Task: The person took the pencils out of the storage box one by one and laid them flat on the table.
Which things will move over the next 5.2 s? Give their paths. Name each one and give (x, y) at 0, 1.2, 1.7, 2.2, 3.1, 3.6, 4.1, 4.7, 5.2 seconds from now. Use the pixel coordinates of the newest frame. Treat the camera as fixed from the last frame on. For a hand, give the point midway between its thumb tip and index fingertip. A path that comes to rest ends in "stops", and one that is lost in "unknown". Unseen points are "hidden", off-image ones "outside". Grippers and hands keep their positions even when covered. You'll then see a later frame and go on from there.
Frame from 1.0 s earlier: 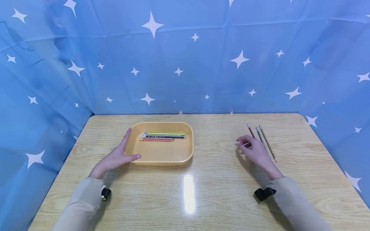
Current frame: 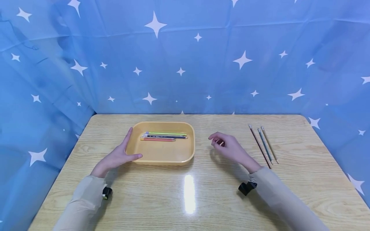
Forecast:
pink pencil with orange end: (158, 140) (158, 140) (158, 140) (158, 140) (159, 144) (162, 152) (163, 152) (163, 149) (164, 148)
right hand: (216, 142) (184, 138) (174, 139) (166, 141) (162, 143) (165, 147) stops

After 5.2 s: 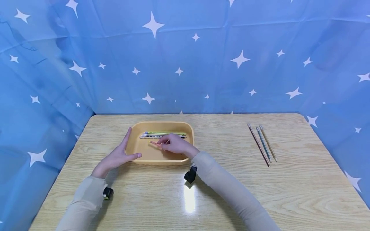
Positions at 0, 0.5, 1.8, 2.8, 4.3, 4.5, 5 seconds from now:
pink pencil with orange end: (163, 148) (163, 144) (181, 135) (221, 143) (269, 142) stops
right hand: (163, 146) (163, 144) (181, 132) (223, 140) (271, 136) (274, 136) (275, 138)

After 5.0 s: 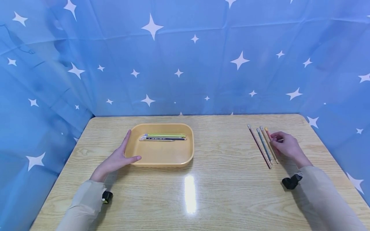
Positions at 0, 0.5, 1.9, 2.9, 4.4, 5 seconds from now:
right hand: (276, 139) (277, 137) (232, 140) (202, 135) (173, 140) (166, 142)

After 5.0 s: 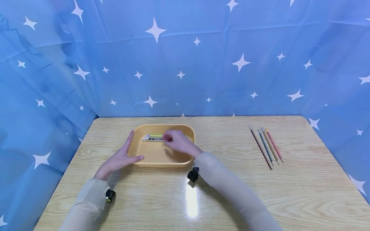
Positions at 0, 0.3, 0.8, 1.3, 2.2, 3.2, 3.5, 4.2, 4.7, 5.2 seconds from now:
tan wooden pencil: (161, 141) (161, 141) (162, 144) (162, 147) (162, 149) (165, 138) (172, 135) (196, 135) (205, 136) (216, 143)
right hand: (168, 142) (165, 143) (165, 145) (165, 147) (165, 148) (171, 140) (179, 138) (202, 137) (212, 139) (222, 144)

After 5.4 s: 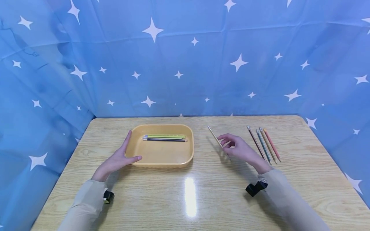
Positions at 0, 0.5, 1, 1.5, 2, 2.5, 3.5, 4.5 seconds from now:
tan wooden pencil: (219, 142) (241, 144) (258, 146) (273, 146) (280, 148) (277, 145) stops
right hand: (226, 145) (247, 145) (266, 149) (280, 149) (286, 148) (284, 147) (276, 145) (234, 149)

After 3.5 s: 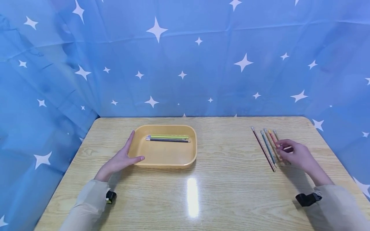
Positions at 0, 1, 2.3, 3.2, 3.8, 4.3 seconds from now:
right hand: (282, 147) (238, 150) (190, 142) (173, 143) stops

